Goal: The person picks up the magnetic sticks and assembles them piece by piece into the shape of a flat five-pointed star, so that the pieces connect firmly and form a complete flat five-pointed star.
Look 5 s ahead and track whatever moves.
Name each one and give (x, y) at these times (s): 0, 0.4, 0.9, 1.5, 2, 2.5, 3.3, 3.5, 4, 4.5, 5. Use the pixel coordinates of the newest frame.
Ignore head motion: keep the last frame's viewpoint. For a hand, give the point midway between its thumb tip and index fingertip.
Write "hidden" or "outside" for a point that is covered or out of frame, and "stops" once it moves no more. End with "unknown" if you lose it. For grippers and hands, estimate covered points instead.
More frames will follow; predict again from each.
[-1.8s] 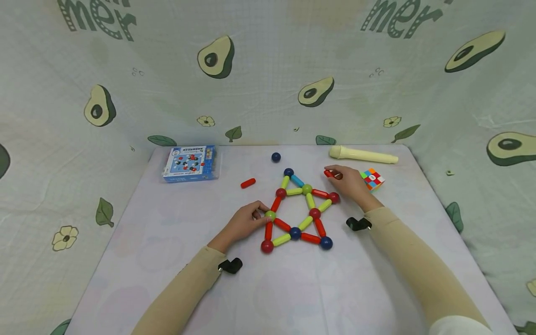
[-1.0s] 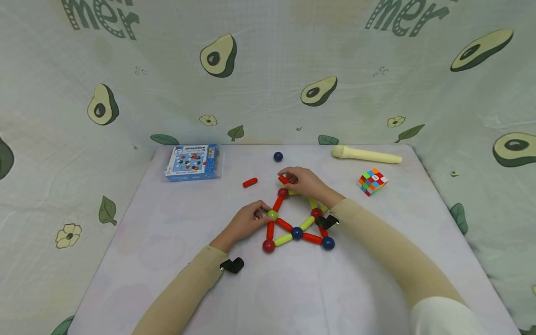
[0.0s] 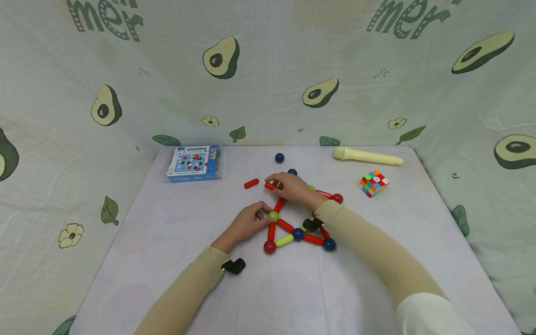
red magnetic stick: (251, 183) (251, 183) (251, 183) (251, 183) (252, 183) (255, 191) (262, 205) (264, 206) (268, 203) stops
left hand: (274, 218) (274, 218) (274, 218) (267, 209) (252, 183) (256, 192) (265, 208) (267, 209) (268, 201) stops
right hand: (270, 187) (272, 188) (276, 191) (288, 194) (290, 193) (290, 193) (289, 193) (290, 193) (289, 191) (280, 190) (278, 192)

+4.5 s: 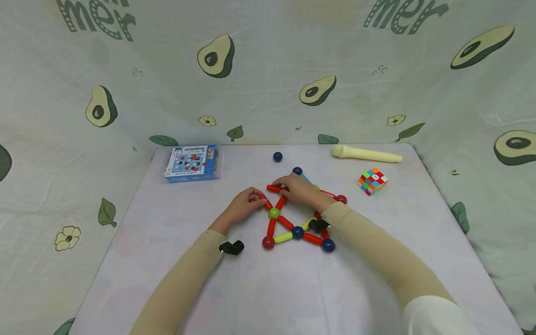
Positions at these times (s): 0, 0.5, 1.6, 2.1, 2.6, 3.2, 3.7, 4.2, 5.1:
dark blue magnetic ball: (277, 156) (277, 156) (277, 156) (277, 156) (277, 156) (277, 159) (268, 170) (270, 184) (270, 185)
left hand: (265, 201) (264, 200) (265, 199) (260, 182) (272, 163) (282, 160) (272, 172) (272, 184) (270, 188)
right hand: (278, 190) (276, 191) (285, 192) (294, 191) stops

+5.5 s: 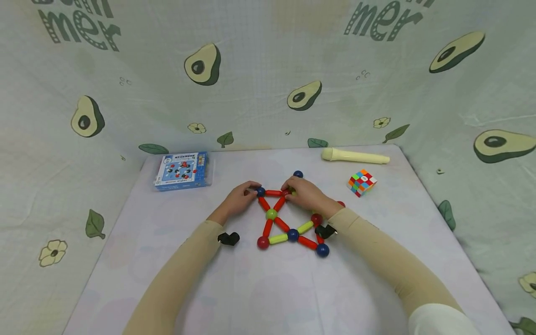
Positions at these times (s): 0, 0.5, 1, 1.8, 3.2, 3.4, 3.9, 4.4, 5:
red magnetic stick: (274, 194) (274, 194) (272, 194) hidden (269, 197) (264, 196) (256, 192) stops
red magnetic stick: (265, 204) (265, 204) (265, 204) (261, 205) (263, 207) (259, 206) (250, 202) hidden hidden
dark blue magnetic ball: (260, 192) (260, 192) (260, 193) (258, 196) (256, 196) (251, 195) (244, 191) hidden hidden
magnetic stick and ball star assembly: (296, 211) (296, 211) (296, 211) (295, 211) (294, 211) (290, 210) (281, 207) stops
left hand: (260, 190) (261, 193) (259, 192) (258, 195) (257, 196) (252, 196) (245, 191) (264, 195) (269, 191)
right hand: (285, 195) (285, 195) (272, 199) (262, 209) (300, 196) (313, 195) (317, 196) (303, 189) (293, 189)

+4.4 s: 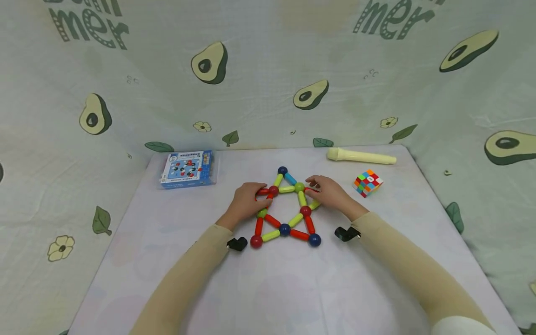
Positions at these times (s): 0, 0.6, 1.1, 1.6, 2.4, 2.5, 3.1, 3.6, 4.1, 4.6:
left hand: (269, 194) (274, 191) (271, 192) (264, 206) (268, 201) (268, 201) (269, 202) (268, 201) (268, 201) (272, 192)
right hand: (309, 189) (298, 189) stops

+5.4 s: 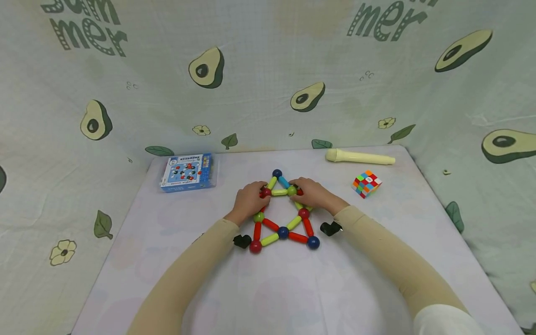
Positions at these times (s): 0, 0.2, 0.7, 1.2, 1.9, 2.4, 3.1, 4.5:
red magnetic stick: hidden hidden (259, 194) (258, 194) (252, 196) (253, 196) (252, 196) (250, 185)
red magnetic stick: hidden hidden hidden hidden (250, 209) (250, 208) (247, 205) (246, 195)
dark blue magnetic ball: hidden hidden hidden hidden (239, 200) (239, 199) (238, 200) (239, 189)
magnetic stick and ball star assembly: (281, 209) (281, 209) (281, 209) (280, 209) (280, 210) (281, 209) (280, 210) (277, 197)
left hand: (269, 192) (268, 192) (267, 193) (266, 195) (244, 201) (259, 221) (265, 222) (261, 207)
right hand: (291, 192) (292, 192) (291, 192) (292, 192) (317, 195) (307, 215) (302, 217) (299, 203)

